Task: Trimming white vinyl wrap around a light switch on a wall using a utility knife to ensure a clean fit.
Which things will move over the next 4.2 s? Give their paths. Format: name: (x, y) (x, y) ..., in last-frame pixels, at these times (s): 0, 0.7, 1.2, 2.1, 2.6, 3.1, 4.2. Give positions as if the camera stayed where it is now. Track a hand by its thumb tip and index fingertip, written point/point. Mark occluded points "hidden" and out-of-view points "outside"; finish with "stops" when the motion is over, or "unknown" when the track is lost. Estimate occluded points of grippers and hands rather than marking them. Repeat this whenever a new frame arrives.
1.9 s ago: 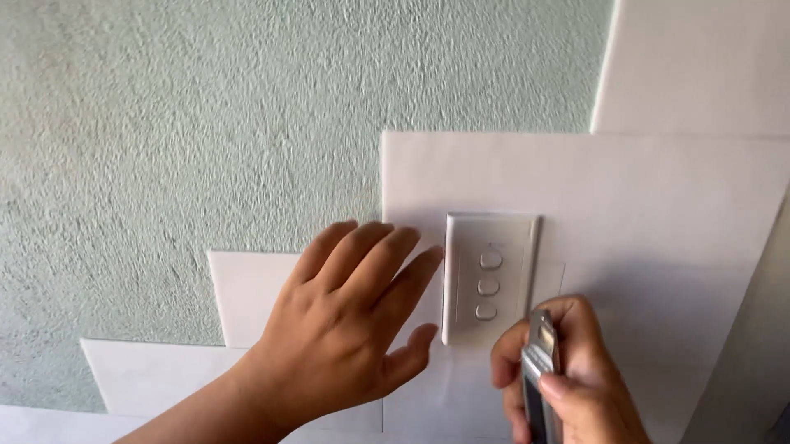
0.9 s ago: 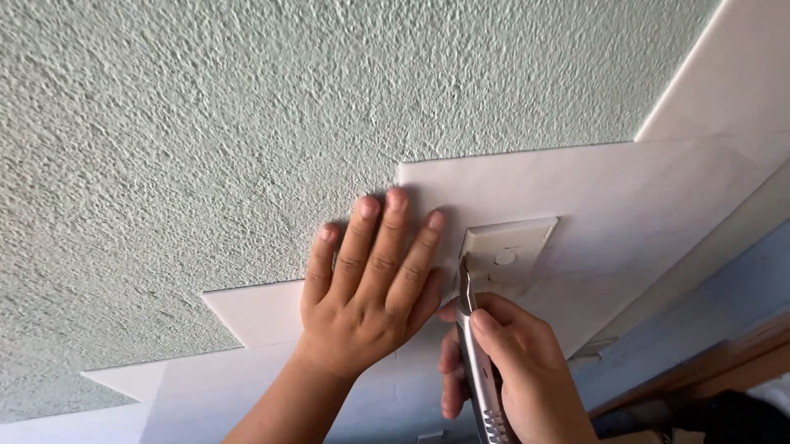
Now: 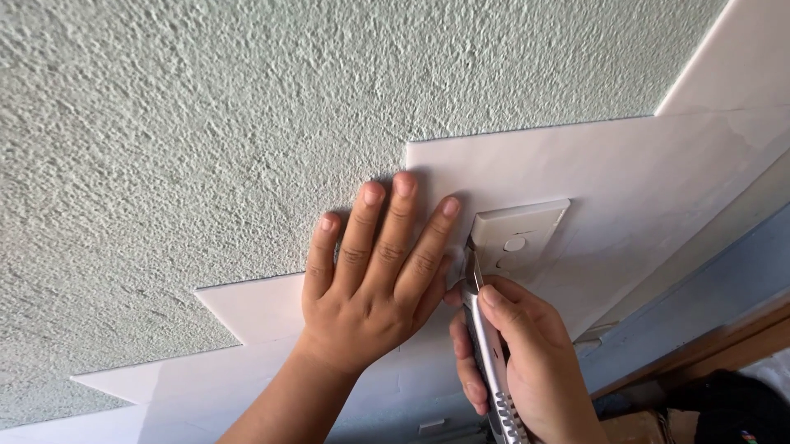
silver utility knife: (488, 349) (494, 349) (491, 354) (493, 358) (495, 348) (622, 344) (589, 337)
left hand: (454, 260)/(453, 202) (448, 265)/(453, 201) (450, 280)/(450, 201) (446, 277)/(451, 204) (443, 275)/(449, 204) (468, 279)/(437, 223) (512, 280)/(464, 193)
right hand: (485, 287)/(451, 309) (493, 281)/(447, 300) (491, 285)/(442, 303) (496, 285)/(444, 304) (496, 276)/(449, 295) (613, 287)/(557, 282) (563, 283)/(540, 286)

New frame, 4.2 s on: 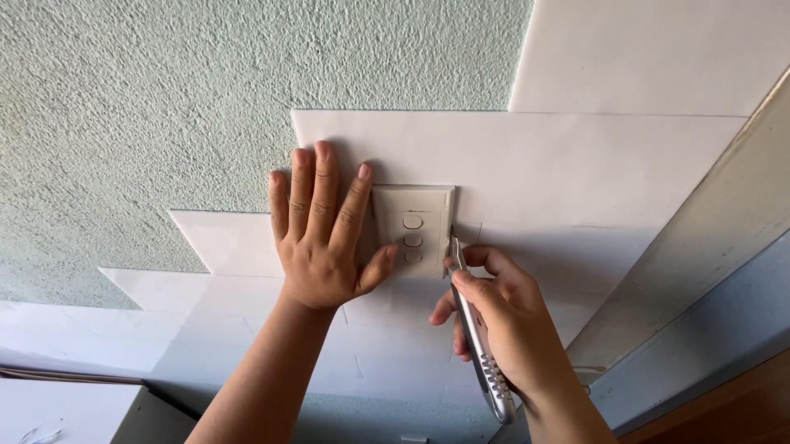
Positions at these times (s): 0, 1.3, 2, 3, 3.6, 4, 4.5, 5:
silver utility knife: (476, 331) (462, 257) (456, 261) (528, 226) (473, 346) stops
left hand: (395, 253)/(365, 171) (370, 238)/(321, 187) (367, 240)/(326, 186) (372, 245)/(349, 183) (378, 248)/(350, 185) stops
right hand: (459, 273)/(446, 277) (368, 223)/(412, 233) (370, 215)/(417, 230) (503, 249)/(500, 196) (456, 291)/(437, 286) (463, 284)/(439, 281) stops

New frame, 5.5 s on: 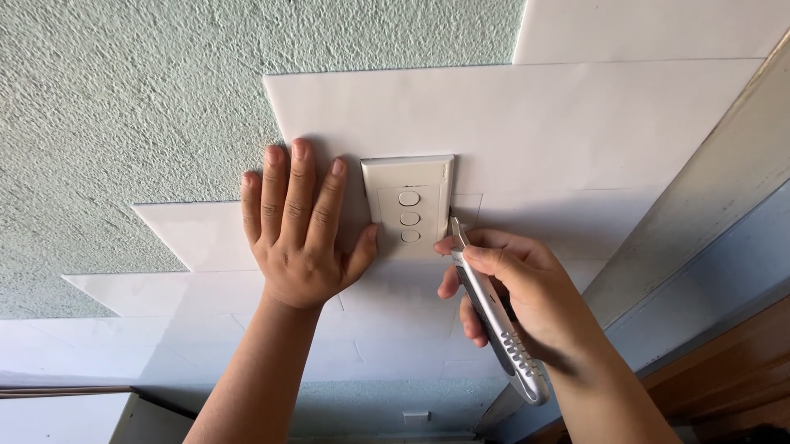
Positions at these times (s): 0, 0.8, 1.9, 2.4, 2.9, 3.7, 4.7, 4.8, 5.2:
left hand: (373, 230)/(338, 164) (371, 230)/(337, 165) (372, 234)/(337, 168) (365, 228)/(338, 169) (365, 229)/(340, 171) (364, 231)/(336, 175) stops
right hand: (470, 251)/(437, 252) (471, 259)/(437, 261) (466, 260)/(436, 258) (471, 271)/(438, 264) (469, 264)/(436, 259) (477, 268)/(439, 267) (471, 261)/(436, 259) stops

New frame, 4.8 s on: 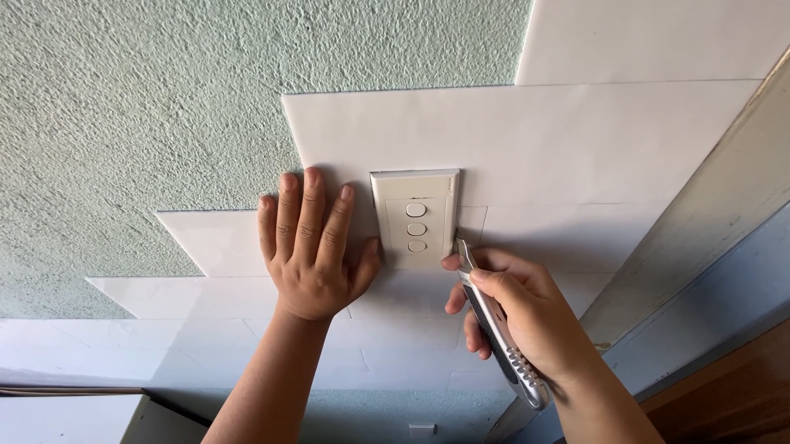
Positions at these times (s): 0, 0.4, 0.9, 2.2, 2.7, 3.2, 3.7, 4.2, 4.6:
silver utility knife: (497, 326) (498, 327) (496, 327) (508, 316) (500, 314) (504, 317) (509, 324) (517, 333) (506, 310)
right hand: (478, 272)/(443, 270) (477, 274)/(444, 273) (474, 274)/(444, 270) (482, 259)/(447, 258) (476, 254)/(442, 253) (478, 252)/(442, 253) (484, 265)/(448, 264) (497, 282)/(458, 274) (494, 266)/(474, 232)

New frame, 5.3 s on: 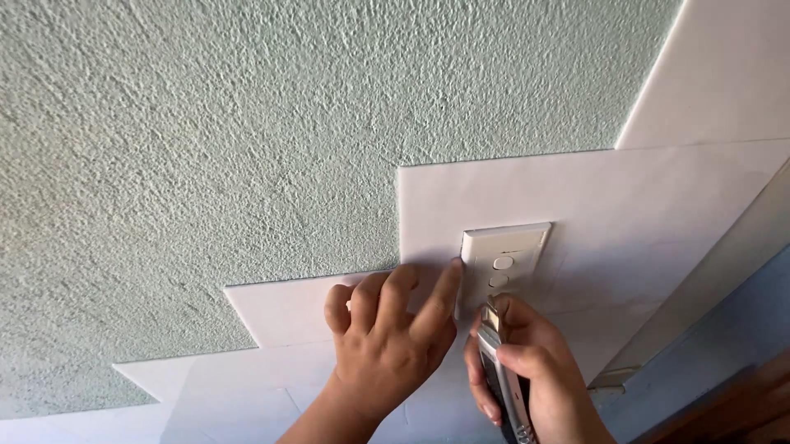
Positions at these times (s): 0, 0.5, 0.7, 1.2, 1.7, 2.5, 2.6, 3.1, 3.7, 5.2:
silver utility knife: (504, 385) (473, 354) (470, 362) (450, 375) (429, 372) (389, 342) (354, 333) (390, 336) (365, 314) (407, 366)
left hand: (441, 300)/(453, 267) (419, 299)/(428, 263) (418, 291)/(430, 238) (407, 295)/(419, 243) (405, 300)/(417, 246) (378, 378)/(414, 318) (340, 353)/(393, 309) (363, 364)/(415, 312) (345, 343)/(387, 284) (388, 414)/(410, 327)
right hand: (497, 348)/(482, 344) (469, 317)/(452, 314) (472, 307)/(461, 317) (453, 297)/(449, 317) (447, 304)/(441, 311) (377, 335)/(425, 310) (394, 348)/(419, 312) (405, 365)/(410, 382) (374, 353)/(373, 359) (430, 354)/(455, 319)

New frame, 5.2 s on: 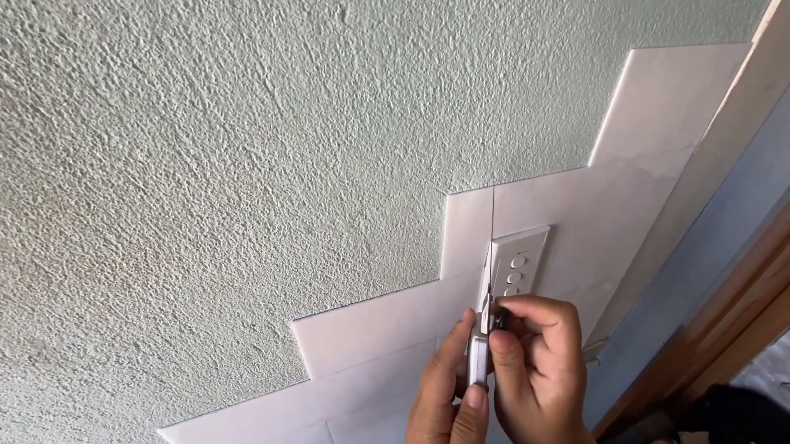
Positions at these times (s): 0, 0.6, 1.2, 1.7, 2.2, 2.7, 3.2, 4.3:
silver utility knife: (480, 352) (492, 360) (507, 353) (465, 334) (385, 330) (398, 318) (414, 339) (410, 332)
left hand: (480, 390)/(471, 321) (481, 388)/(473, 320) (501, 389)/(492, 306) (458, 389)/(465, 311) (367, 343)/(390, 303) (367, 331)/(387, 303) (391, 361)/(410, 315) (381, 352)/(406, 314)
right hand: (499, 337)/(506, 308) (503, 346)/(508, 315) (527, 327)/(510, 343) (527, 337)/(494, 298) (412, 341)/(434, 365) (453, 325)/(476, 290) (457, 338)/(489, 301) (450, 331)/(482, 283)

